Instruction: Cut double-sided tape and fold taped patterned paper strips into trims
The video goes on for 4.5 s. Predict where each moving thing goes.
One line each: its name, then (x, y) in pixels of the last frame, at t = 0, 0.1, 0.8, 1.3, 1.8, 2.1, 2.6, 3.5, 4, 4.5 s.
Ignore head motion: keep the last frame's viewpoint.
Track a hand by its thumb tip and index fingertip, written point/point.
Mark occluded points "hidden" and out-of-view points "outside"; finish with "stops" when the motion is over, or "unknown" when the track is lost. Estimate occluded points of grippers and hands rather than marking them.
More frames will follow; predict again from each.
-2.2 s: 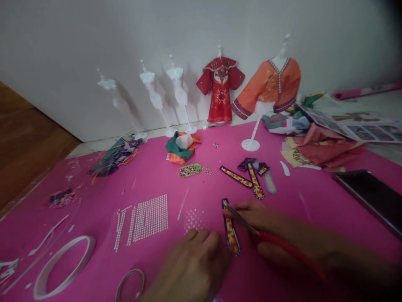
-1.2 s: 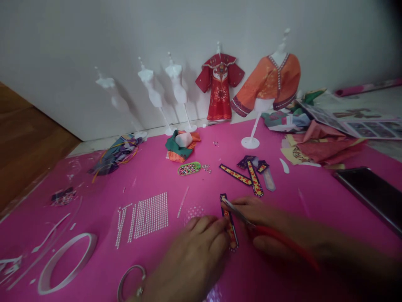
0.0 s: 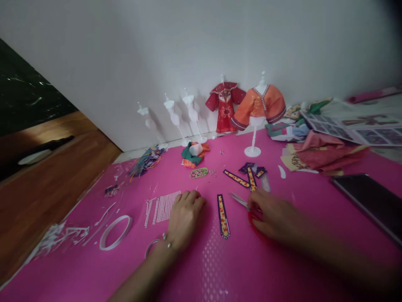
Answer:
purple-edged yellow patterned strip: (223, 216) (223, 216) (226, 221) (238, 221) (239, 223) (239, 224) (236, 235) (220, 205) stops
left hand: (204, 204)/(207, 205) (204, 202)/(206, 204) (225, 203)/(221, 208) (239, 211)/(231, 214) (243, 211)/(232, 213) (241, 211)/(231, 215) (236, 216)/(230, 215) (244, 217)/(243, 231) (249, 211)/(246, 217) (205, 195)/(210, 196)
right hand: (258, 216)/(253, 212) (258, 217)/(253, 215) (257, 216)/(252, 215) (249, 219)/(245, 225) (249, 221)/(248, 227) (250, 224)/(250, 229) (249, 215)/(250, 221) (248, 219)/(243, 224) (247, 210)/(253, 212) (245, 208)/(249, 211)

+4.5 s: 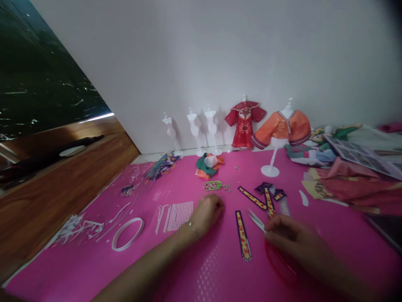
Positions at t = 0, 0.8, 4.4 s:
red-handled scissors: (266, 232) (266, 232) (267, 278)
green oval tray of beads: (214, 185) (214, 185) (221, 251)
left hand: (219, 208)/(224, 211) (212, 188)/(211, 183) (211, 297)/(218, 274)
right hand: (264, 231)/(268, 235) (267, 225)/(268, 230) (298, 293)/(261, 270)

